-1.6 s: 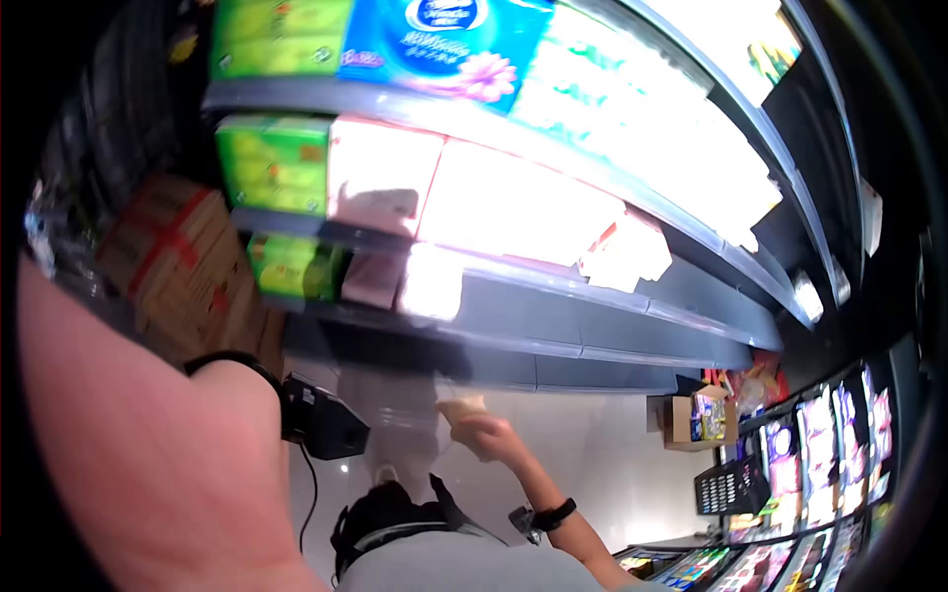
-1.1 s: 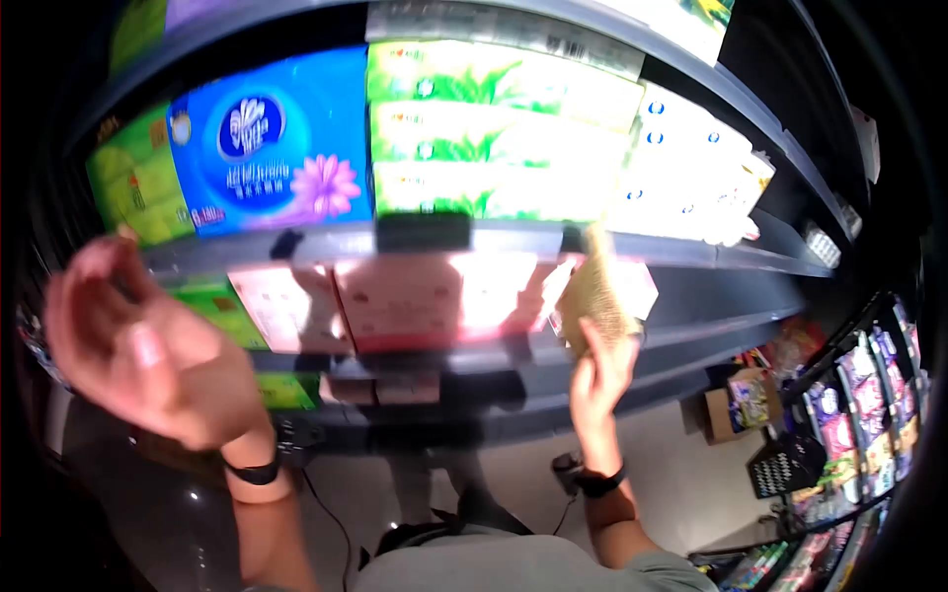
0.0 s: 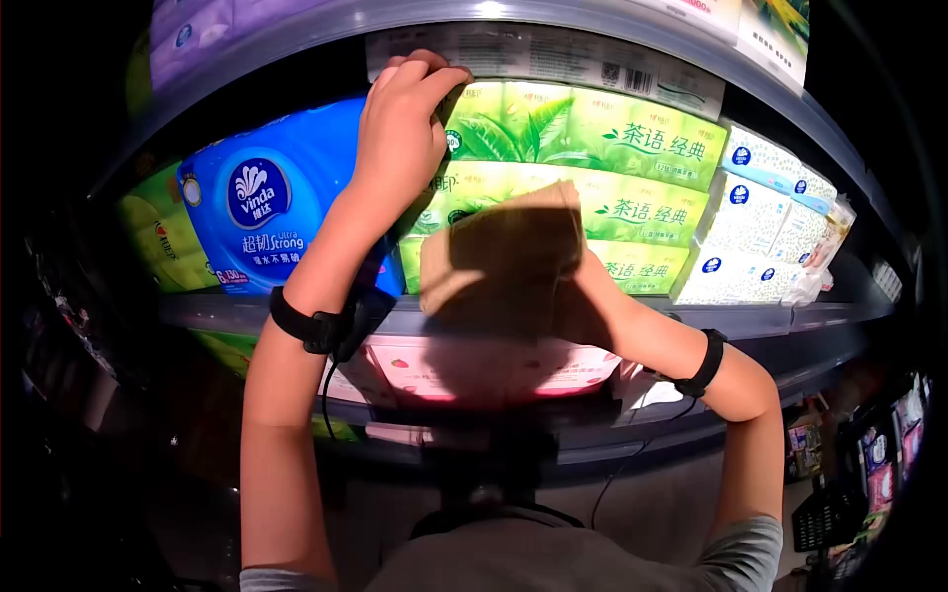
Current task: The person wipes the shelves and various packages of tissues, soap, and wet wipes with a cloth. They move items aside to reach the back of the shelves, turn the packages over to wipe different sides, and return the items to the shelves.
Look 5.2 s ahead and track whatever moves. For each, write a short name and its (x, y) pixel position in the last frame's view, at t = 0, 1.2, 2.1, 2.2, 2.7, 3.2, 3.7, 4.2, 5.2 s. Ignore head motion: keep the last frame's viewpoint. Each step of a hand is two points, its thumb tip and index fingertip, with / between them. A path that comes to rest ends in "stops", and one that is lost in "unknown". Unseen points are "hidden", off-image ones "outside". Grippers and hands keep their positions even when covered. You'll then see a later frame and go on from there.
tan cleaning cloth: (501, 266) (659, 186) (570, 151) (501, 219) (661, 239) (724, 259) (779, 219) (743, 239) (801, 211)
left hand: (420, 108)/(462, 75) (454, 117)/(471, 81) (467, 111)/(471, 87) (464, 95)/(467, 76) (475, 107)/(482, 75) (594, 154)/(620, 109) (815, 186)/(813, 157) (814, 176)/(795, 164) (808, 174)/(789, 160)
right hand: (536, 235)/(512, 218) (635, 233)/(654, 172) (562, 217)/(541, 171) (533, 285)/(495, 261) (647, 283)/(647, 239) (717, 310)/(725, 288) (761, 250)/(776, 218) (746, 281)/(745, 263) (785, 255)/(794, 218)

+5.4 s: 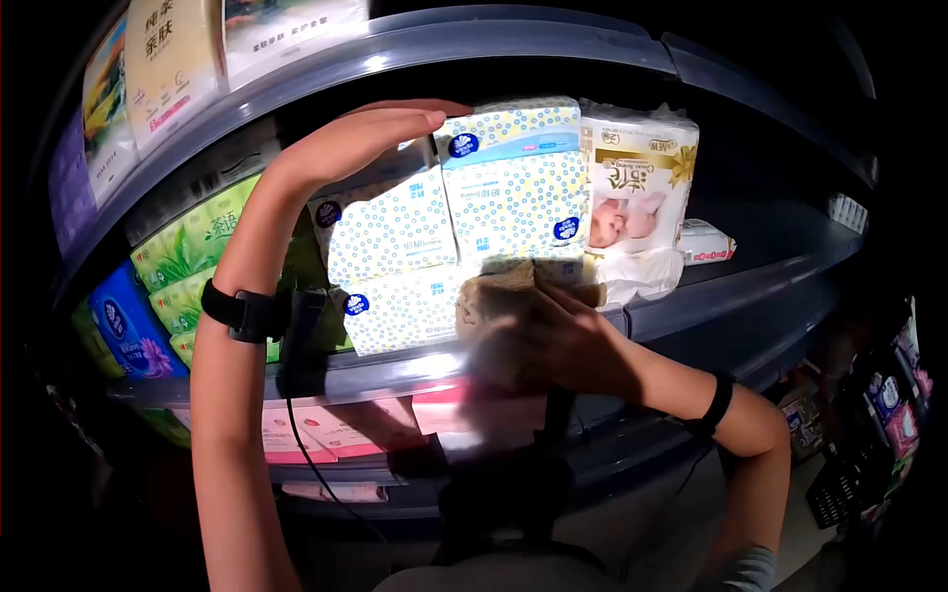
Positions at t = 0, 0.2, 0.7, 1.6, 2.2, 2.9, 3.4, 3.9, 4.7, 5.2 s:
tan cleaning cloth: (499, 311) (576, 307) (665, 175) (574, 322) (520, 394) (501, 384) (517, 382) (532, 380) (525, 374) (494, 385)
left hand: (445, 118)/(459, 108) (546, 182)/(568, 115) (669, 117)/(603, 145) unknown
right hand: (530, 349)/(497, 330) (599, 336)/(592, 306) (646, 215)/(641, 169) unknown

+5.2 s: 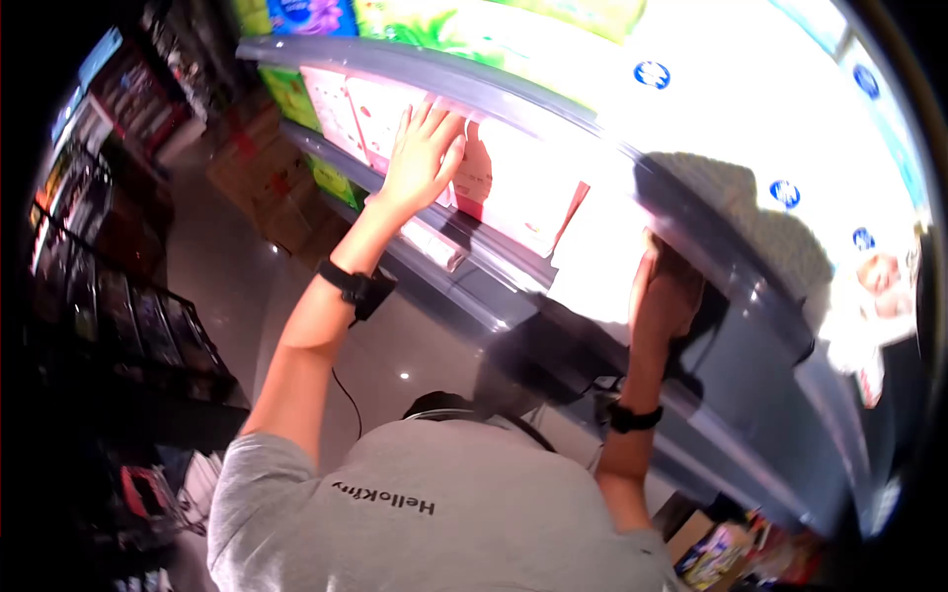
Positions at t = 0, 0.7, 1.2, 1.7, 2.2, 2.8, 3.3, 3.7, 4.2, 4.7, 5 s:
tan cleaning cloth: (674, 274) (528, 200) (551, 195) (564, 215) (565, 225) (441, 134) (401, 125) (440, 171) (400, 187) (443, 174) (408, 166)
left hand: (464, 139)/(463, 117) (453, 149)/(481, 123) (476, 154)/(496, 134) (472, 152)/(493, 132) (482, 159)/(498, 137) (399, 106)/(410, 89) (382, 92)/(386, 93) (381, 89)/(382, 91) (371, 92)/(374, 95) (375, 96)/(377, 95) (365, 100)/(375, 87)
right hand: (646, 248)/(663, 228) (498, 208)/(504, 178) (495, 208)/(510, 174) (532, 185)/(543, 175) (539, 183)/(580, 190) (416, 146)/(424, 116) (386, 143)/(381, 113) (436, 188)/(424, 154) (398, 196)/(383, 169) (432, 190)/(427, 162) (400, 180)/(399, 151)

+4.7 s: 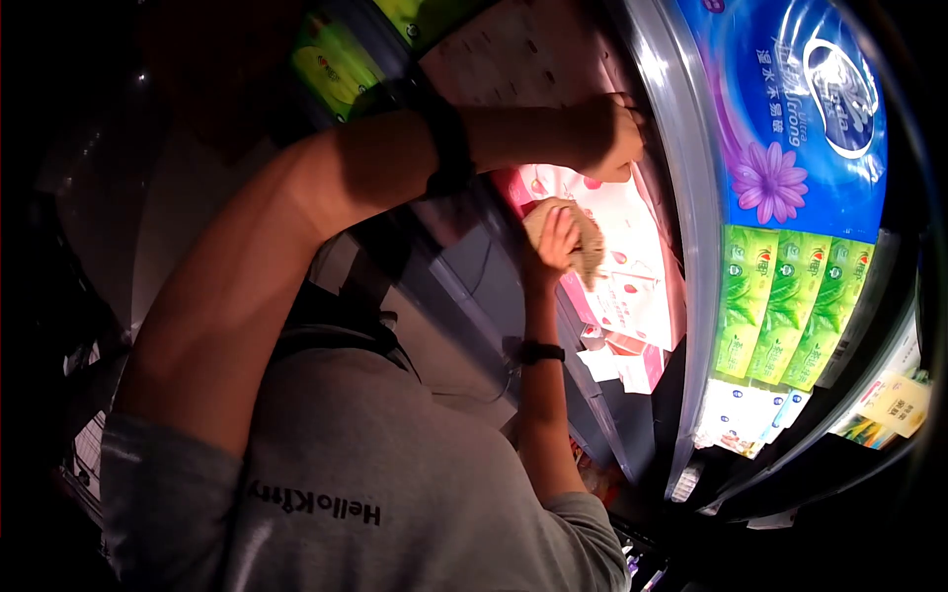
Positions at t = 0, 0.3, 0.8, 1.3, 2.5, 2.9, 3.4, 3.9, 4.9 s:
tan cleaning cloth: (570, 240) (559, 227) (493, 169) (491, 128) (557, 68) (414, 58) (121, 36) hidden hidden
left hand: (620, 164)/(615, 152) (619, 175)/(634, 160) (590, 56)/(589, 42) (593, 56)/(603, 39) outside outside unknown
right hand: (539, 233)/(557, 207) (530, 221)/(553, 193) (472, 161)/(484, 132) (454, 134)/(465, 114) (524, 58)/(580, 66) (360, 47)/(372, 32) (137, 36)/(138, 23) unknown

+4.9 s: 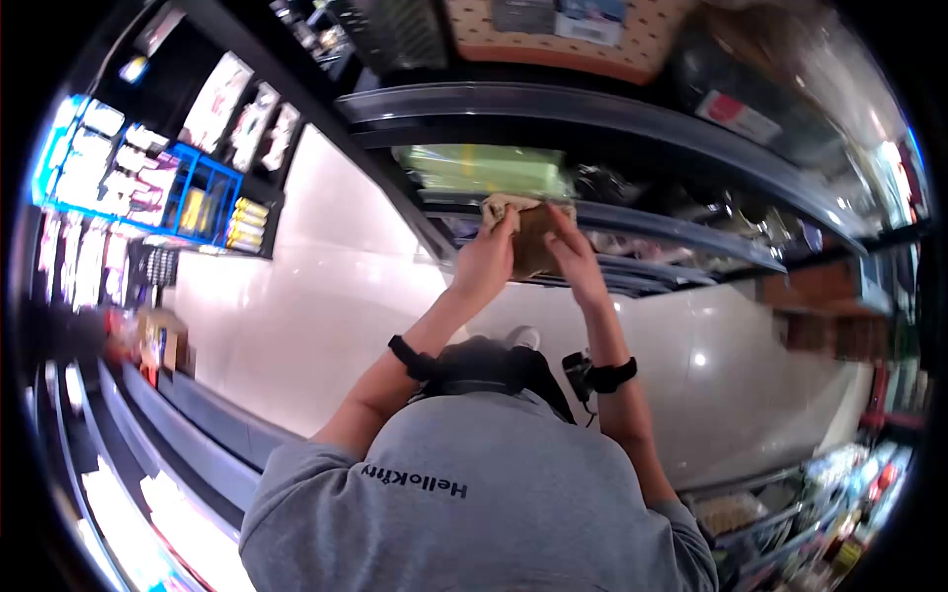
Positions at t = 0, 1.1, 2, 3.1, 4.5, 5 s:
tan cleaning cloth: (526, 234) (622, 252) (361, 297) (146, 339) (118, 284) (112, 254)
left hand: (509, 239)/(511, 204) (607, 245)/(623, 220) (336, 269)/(346, 257) (172, 373)/(163, 368) (111, 287)/(115, 283) (108, 257)/(108, 249)
right hand: (546, 237)/(551, 203) (641, 252)/(653, 223) (379, 283)/(376, 270) (143, 328)/(144, 335) (122, 273)/(129, 279) (115, 251)/(116, 250)

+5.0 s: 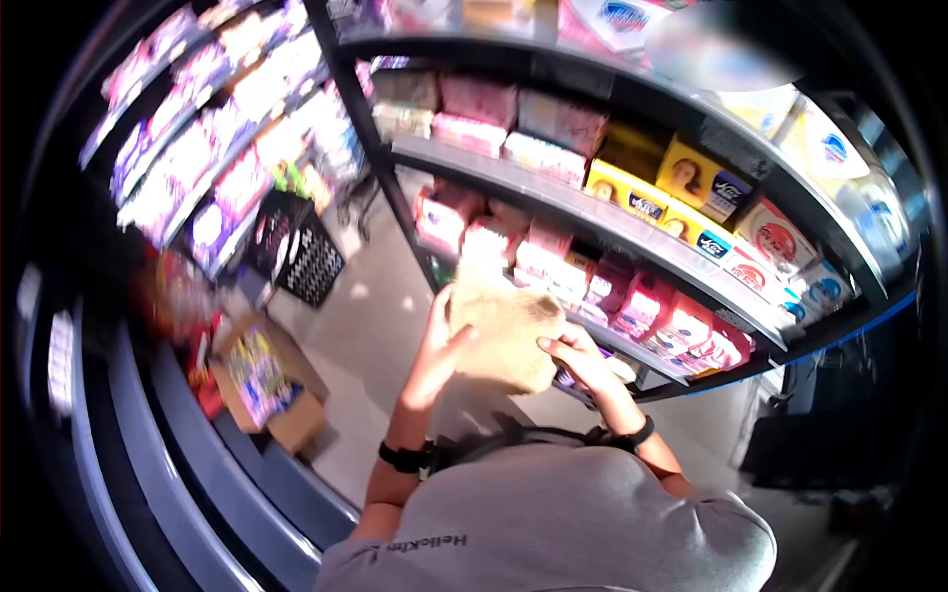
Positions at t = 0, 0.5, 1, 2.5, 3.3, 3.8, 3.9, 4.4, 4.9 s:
tan cleaning cloth: (501, 333) (590, 356) (501, 234) (462, 203) (493, 213) (510, 224) stops
left hand: (477, 328)/(458, 283) (568, 311)/(565, 294) (478, 237)/(476, 186) (443, 193)/(461, 167) (476, 211)/(500, 184) (492, 216)/(519, 190) (494, 215)/(521, 189) (490, 217)/(519, 184) (439, 166)/(450, 147)
right hand: (542, 341)/(534, 338) (626, 359)/(635, 365) (516, 229)/(536, 198) (480, 204)/(496, 179) (504, 214)/(529, 186) (520, 222)/(540, 197) (521, 224)/(543, 201) (522, 231)/(545, 211) (520, 229)/(536, 210)

